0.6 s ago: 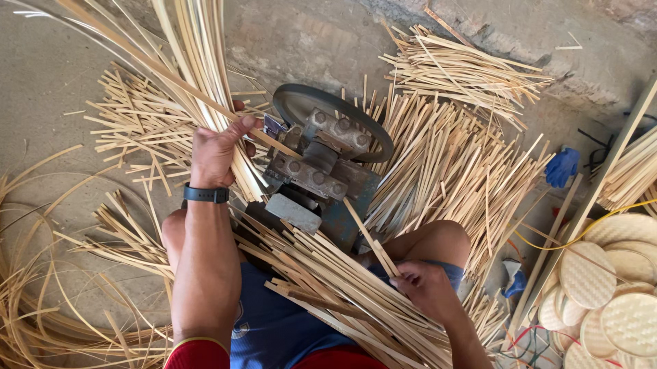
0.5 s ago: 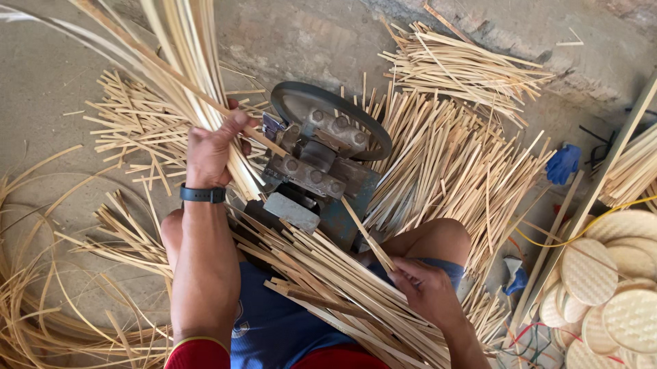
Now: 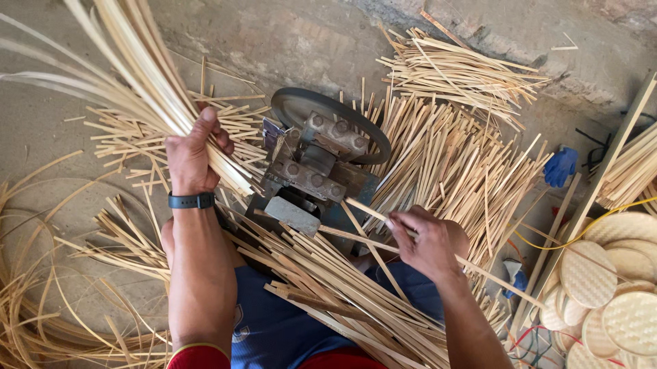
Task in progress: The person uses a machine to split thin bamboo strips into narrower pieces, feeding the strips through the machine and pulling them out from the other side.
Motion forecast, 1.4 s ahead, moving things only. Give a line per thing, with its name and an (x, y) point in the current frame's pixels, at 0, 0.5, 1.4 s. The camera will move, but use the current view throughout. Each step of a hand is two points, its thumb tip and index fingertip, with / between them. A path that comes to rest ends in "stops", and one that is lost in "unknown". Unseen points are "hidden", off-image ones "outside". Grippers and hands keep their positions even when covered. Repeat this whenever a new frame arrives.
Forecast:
bundle of long bamboo strips: (164, 97) (198, 95) (132, 121)
left hand: (210, 111)/(208, 109) (243, 126)/(240, 126) (199, 128)/(194, 127)
right hand: (392, 223)/(390, 218) (366, 200)/(369, 200) (371, 258)/(372, 240)

